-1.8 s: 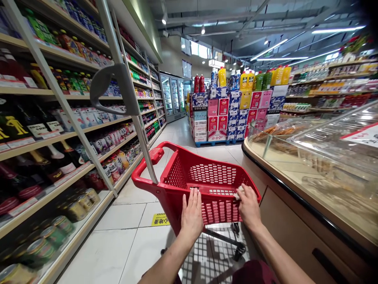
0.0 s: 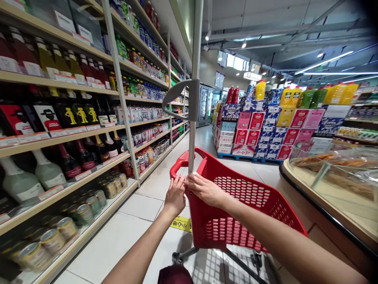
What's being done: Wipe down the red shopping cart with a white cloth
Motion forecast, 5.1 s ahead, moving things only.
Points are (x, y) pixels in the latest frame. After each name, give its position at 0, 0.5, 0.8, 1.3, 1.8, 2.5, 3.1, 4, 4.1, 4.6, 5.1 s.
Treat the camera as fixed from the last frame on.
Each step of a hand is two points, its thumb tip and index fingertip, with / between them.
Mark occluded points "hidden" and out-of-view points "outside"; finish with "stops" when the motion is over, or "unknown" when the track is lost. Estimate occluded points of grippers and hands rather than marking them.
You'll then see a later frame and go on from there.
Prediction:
red shopping cart: (233, 207) (233, 204) (234, 200) (232, 195) (231, 197) (226, 196) (228, 199) (229, 197) (228, 197) stops
white cloth: (189, 181) (196, 164) (224, 199) (276, 214) (269, 215) (258, 211) (216, 190) (217, 187) (235, 200) (269, 216) (245, 210)
left hand: (180, 196)/(188, 181) (180, 194)/(187, 179) (187, 197)/(193, 179) (217, 207)/(219, 192) (229, 218)/(233, 199) (255, 215)/(259, 209) (212, 193)/(220, 188) (214, 195)/(223, 186) (227, 203)/(237, 196) (267, 225)/(275, 218) (252, 223)/(258, 218)
right hand: (192, 185)/(184, 180) (199, 179)/(192, 171) (235, 208)/(224, 196) (273, 220)/(264, 206) (283, 228)/(271, 212) (266, 219)/(268, 204) (270, 227)/(266, 214) (275, 230)/(269, 217) (275, 231)/(268, 217) (299, 244)/(289, 224) (292, 238)/(284, 220)

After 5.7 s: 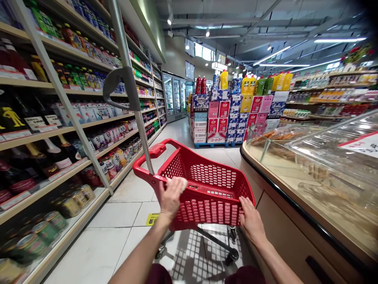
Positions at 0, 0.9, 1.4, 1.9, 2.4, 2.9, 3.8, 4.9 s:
red shopping cart: (198, 188) (199, 186) (198, 187) (195, 185) (194, 187) (194, 189) (196, 191) (192, 181)
white cloth: (181, 184) (174, 177) (198, 190) (205, 192) (211, 194) (240, 198) (208, 186) (203, 163)
left hand: (178, 190)/(185, 181) (175, 187)/(182, 177) (187, 193)/(196, 185) (199, 198)/(205, 188) (184, 188)/(186, 187) (185, 189)/(185, 190) (159, 191)/(156, 180) (198, 193)/(198, 183)
right hand: (244, 213)/(239, 198) (245, 211)/(240, 197) (245, 212)/(239, 198) (220, 201)/(219, 187) (225, 202)/(216, 192) (244, 206)/(237, 194) (210, 192)/(206, 181) (209, 172)/(203, 164)

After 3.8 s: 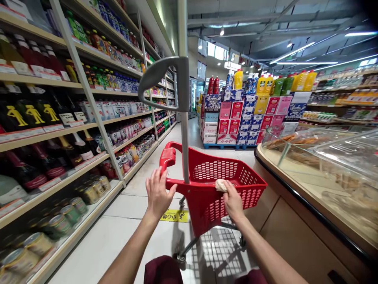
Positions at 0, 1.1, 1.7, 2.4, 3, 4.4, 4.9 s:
red shopping cart: (210, 189) (207, 179) (205, 177) (196, 179) (202, 182) stops
white cloth: (221, 185) (219, 161) (208, 176) (215, 173) (210, 166) (203, 170) (215, 173)
left hand: (175, 185)/(173, 176) (213, 190)/(214, 181) (202, 175)/(204, 167) (218, 177)/(220, 168) (210, 171)/(213, 165) (204, 172)/(210, 167) (209, 179)/(216, 174)
right hand: (223, 192)/(219, 180) (226, 171)/(220, 162) (216, 185)/(207, 176) (218, 187)/(220, 164) (237, 183)/(236, 170) stops

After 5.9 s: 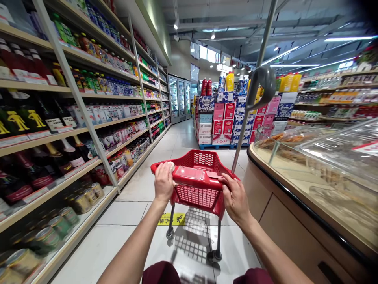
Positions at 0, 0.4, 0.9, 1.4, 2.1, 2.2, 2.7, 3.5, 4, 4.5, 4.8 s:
white cloth: (170, 166) (182, 166) (200, 171) (201, 170) (197, 170) (198, 170) (185, 164) (181, 166) (180, 171) (191, 186) (216, 188)
left hand: (177, 172)/(180, 164) (192, 169)/(196, 165) (198, 178)/(204, 172) (196, 177)/(201, 172) (190, 175)/(196, 172) (193, 175)/(200, 171) (197, 168)/(200, 168) (184, 169)/(190, 167) (181, 170)/(183, 170) (196, 193)/(200, 187) (220, 200)/(226, 195)
right hand: (226, 187)/(222, 176) (228, 188)/(225, 175) (230, 185)/(230, 170) (219, 184)/(218, 171) (215, 185)/(214, 171) (220, 185)/(219, 170) (225, 181)/(227, 167) (215, 180)/(217, 166) (234, 184)/(233, 173) (230, 181)/(223, 175) (236, 191)/(230, 181)

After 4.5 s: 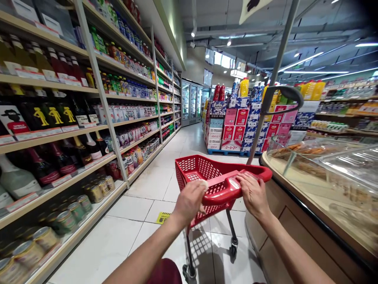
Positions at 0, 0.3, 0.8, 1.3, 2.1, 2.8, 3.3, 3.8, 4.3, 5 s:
red shopping cart: (211, 188) (206, 188) (211, 190) (211, 193) (213, 196) (213, 189) (206, 189) (211, 190) (212, 185) (212, 185)
white cloth: (203, 186) (228, 190) (222, 186) (198, 192) (166, 191) (239, 196) (236, 196) (251, 204) (250, 214) (233, 209)
left hand: (207, 193)/(211, 188) (231, 202)/(238, 198) (223, 199)/(226, 190) (203, 199)/(209, 190) (169, 200)/(177, 189) (236, 215)/(238, 194) (192, 202)/(195, 188) (214, 204)/(210, 189) (240, 215)/(236, 214) (237, 219)/(231, 207)
right hand: (242, 185)/(234, 179) (248, 196)/(241, 186) (265, 198)/(259, 194) (241, 201)/(239, 194) (242, 211)/(236, 200) (233, 204)/(238, 190) (243, 206)/(234, 198) (256, 205)/(251, 198) (256, 208)/(252, 206) (237, 215)/(235, 206)

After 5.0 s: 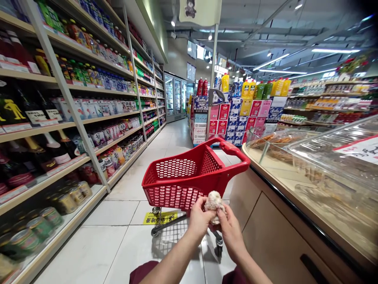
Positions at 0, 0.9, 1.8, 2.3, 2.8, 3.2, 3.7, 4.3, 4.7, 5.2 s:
red shopping cart: (189, 180) (183, 168) (191, 197) (190, 203) (189, 201) (185, 199) (185, 199) (186, 196) (185, 195) (186, 193)
white cloth: (214, 204) (216, 174) (220, 216) (203, 218) (165, 204) (144, 205) (163, 219) (185, 199) (199, 198) (214, 215)
left hand: (218, 213)/(212, 202) (188, 174)/(187, 177) (187, 199)/(189, 195) (163, 214)/(172, 199) (140, 211)/(148, 199) (132, 213)/(145, 198) (144, 213)/(155, 198) (165, 203)/(172, 192) (175, 205)/(182, 191) (183, 208)/(189, 190)
right hand: (217, 209)/(216, 200) (219, 179)/(213, 174) (234, 227)/(226, 222) (206, 226)/(198, 217) (170, 223)/(162, 214) (150, 224)/(142, 216) (164, 228)/(156, 221) (190, 220)/(182, 212) (204, 218)/(197, 210) (223, 215)/(212, 207)

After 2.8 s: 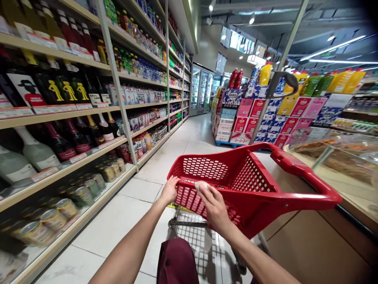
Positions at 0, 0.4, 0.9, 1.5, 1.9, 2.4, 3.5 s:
red shopping cart: (227, 189) (225, 187) (226, 187) (228, 183) (228, 182) stops
white cloth: (201, 188) (179, 184) (196, 202) (219, 188) (235, 190) (253, 210) (272, 177)
left hand: (174, 189)/(181, 181) (168, 190)/(179, 179) (179, 192)/(188, 181) (200, 187)/(206, 179) (210, 191)/(216, 180) (218, 196)/(225, 180) (221, 198)/(226, 181)
right hand: (206, 206)/(198, 196) (184, 203)/(178, 194) (197, 209)/(190, 202) (223, 209)/(216, 200) (240, 210)/(232, 200) (264, 212)/(252, 202) (287, 191)/(273, 176)

